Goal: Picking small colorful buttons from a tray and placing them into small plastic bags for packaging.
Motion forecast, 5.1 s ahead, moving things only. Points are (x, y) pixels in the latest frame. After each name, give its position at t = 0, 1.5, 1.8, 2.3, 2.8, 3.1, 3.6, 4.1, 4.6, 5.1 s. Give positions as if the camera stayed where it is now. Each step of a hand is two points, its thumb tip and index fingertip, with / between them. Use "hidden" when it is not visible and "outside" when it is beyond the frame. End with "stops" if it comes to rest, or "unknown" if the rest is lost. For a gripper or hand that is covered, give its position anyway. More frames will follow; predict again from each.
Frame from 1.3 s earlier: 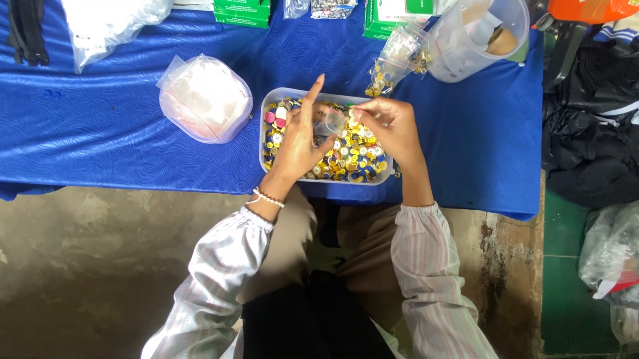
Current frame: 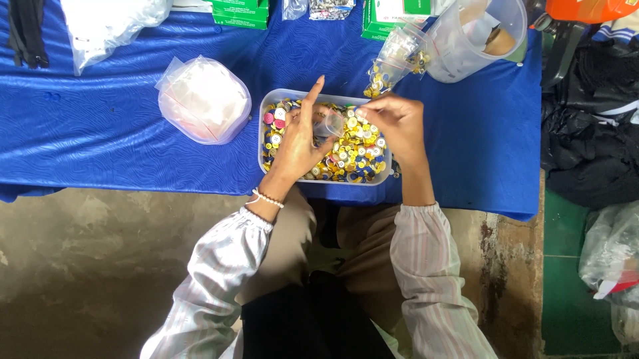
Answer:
small clear zip bag with blue buttons: (330, 125) (335, 129) (338, 118) (361, 113) (365, 123) (359, 128) (368, 106) (427, 57) (423, 29) (376, 23)
left hand: (331, 141)/(319, 81) (335, 142)/(328, 82) (344, 125)/(304, 71) (354, 129)/(361, 119) (361, 112)/(369, 118) (349, 110)/(358, 114) (348, 100)/(353, 86) (328, 97)/(325, 77) (322, 94)/(320, 78) (307, 97)/(305, 82)
right hand: (356, 112)/(358, 105) (349, 124)/(351, 106) (328, 146)/(332, 121) (356, 112)/(355, 101) (374, 108)/(375, 108) (362, 122)/(366, 115) (379, 117)/(371, 115) (427, 67)/(426, 61) (430, 21)/(427, 21) (389, 19)/(385, 16)

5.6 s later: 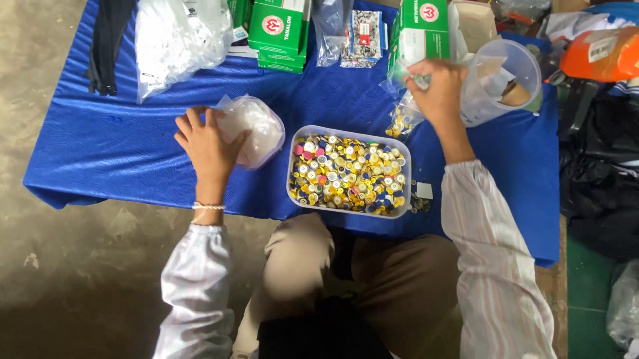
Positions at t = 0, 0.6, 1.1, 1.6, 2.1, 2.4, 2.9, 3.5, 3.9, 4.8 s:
small clear zip bag: hidden hidden (221, 130) (227, 145) (373, 170) (363, 160) (368, 163) (375, 153) (372, 176) (363, 172)
left hand: (248, 135)/(217, 117) (232, 145)/(208, 128) (223, 144)/(215, 141) (218, 145)/(207, 138) (372, 167)/(379, 152) (364, 161)/(356, 145) (370, 168)/(373, 145) (356, 149)/(354, 138) (377, 181)/(381, 166) (363, 185)/(369, 162)
right hand: (406, 75)/(408, 71) (395, 164)/(395, 157) (390, 163)/(391, 159) (389, 164)/(389, 160) (380, 160)/(380, 156) (366, 171)/(371, 160) (385, 164)/(374, 161) (396, 171)/(392, 166) (378, 176)/(376, 166) (372, 172)/(375, 165)

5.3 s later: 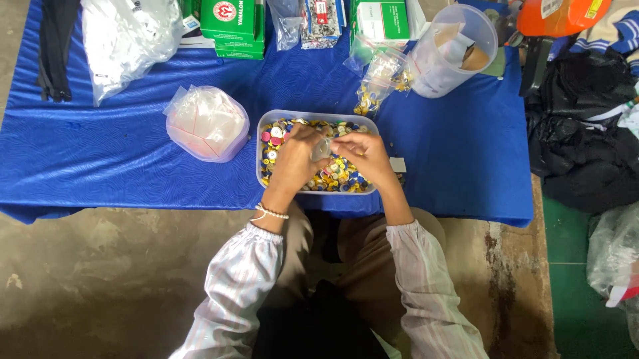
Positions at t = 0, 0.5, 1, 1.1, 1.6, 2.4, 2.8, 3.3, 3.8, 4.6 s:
right hand: (333, 147)/(328, 141) (337, 147)/(328, 137) (339, 154)/(337, 152) (341, 145)/(339, 141) (335, 142)/(332, 137) (327, 142)/(327, 136) (353, 163)/(349, 161) (346, 160)/(344, 160) (344, 143)/(341, 138) (340, 166)/(342, 163)

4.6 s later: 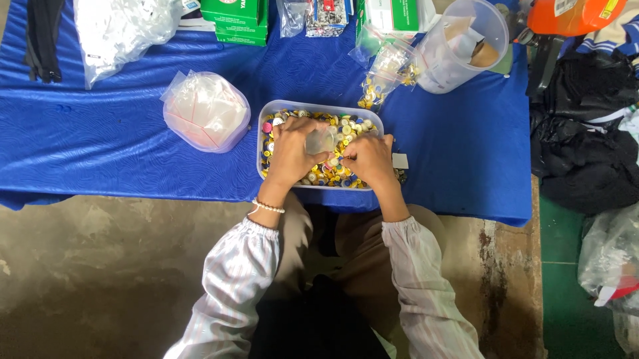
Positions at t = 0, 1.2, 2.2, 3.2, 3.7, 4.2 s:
small clear zip bag: (319, 142) (316, 132) (331, 135) (322, 131) (324, 143) (316, 146)
left hand: (328, 159)/(325, 129) (331, 128)/(321, 106) (330, 157)/(328, 151) (313, 141)/(314, 133) (319, 138)/(320, 127) (316, 139)/(305, 119)
right hand: (342, 160)/(344, 157) (354, 129)/(347, 122) (329, 145)/(327, 142) (336, 134)/(348, 119) (323, 151)/(327, 137) (321, 149)/(323, 141)

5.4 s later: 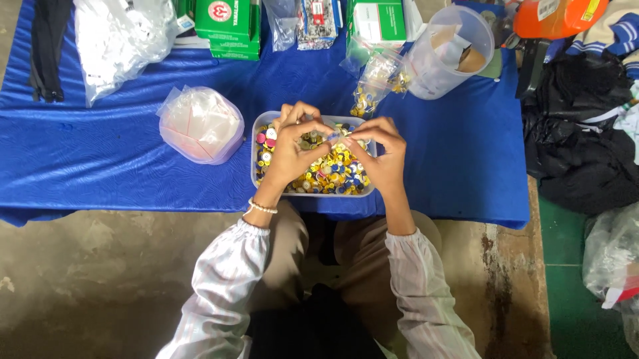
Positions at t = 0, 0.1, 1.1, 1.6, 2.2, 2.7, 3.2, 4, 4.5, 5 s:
small clear zip bag: (337, 139) (339, 133) (340, 128) (342, 128) (341, 123) (339, 131) (334, 138) (336, 147) (320, 141) (314, 143)
left hand: (334, 137)/(331, 135) (332, 134)/(329, 130) (335, 128)/(333, 124) (336, 127)/(334, 123) (322, 147)/(322, 128) (325, 154)/(317, 115) (353, 164)/(315, 99) (341, 157)/(333, 138) (331, 148)/(325, 129) (322, 154)/(316, 128)
right hand: (344, 136)/(346, 134) (345, 133)/(348, 134) (348, 125)/(347, 124) (349, 129)/(353, 127) (345, 130)/(363, 105) (351, 140)/(355, 121) (341, 150)/(342, 123) (337, 154)/(338, 140) (345, 137)/(347, 126) (335, 167)/(335, 163)

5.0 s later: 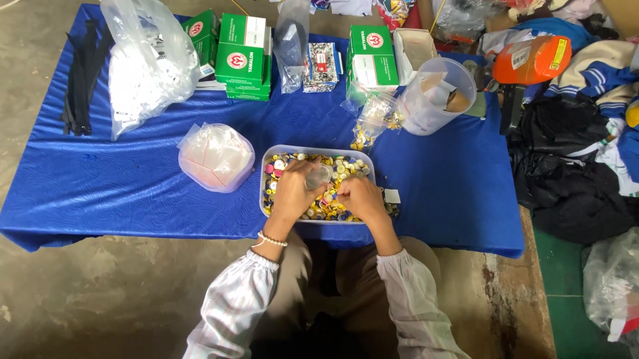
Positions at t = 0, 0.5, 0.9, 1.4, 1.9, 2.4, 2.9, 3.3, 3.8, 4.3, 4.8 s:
left hand: (326, 187)/(320, 164) (324, 191)/(320, 167) (332, 197)/(331, 176) (328, 192)/(321, 174) (326, 190)/(320, 170) (324, 189)/(320, 165) (323, 189)/(318, 164) (323, 190)/(319, 165) (329, 190)/(325, 167) stops
right hand: (337, 199)/(337, 196) (352, 174)/(350, 169) (334, 186)/(333, 181) (342, 178)/(343, 173) (342, 201)/(342, 199) (346, 190)/(347, 189) (346, 188)/(346, 186) (346, 187)/(346, 185) (343, 177)/(343, 176) (338, 179)/(339, 177) (337, 178)/(339, 176)

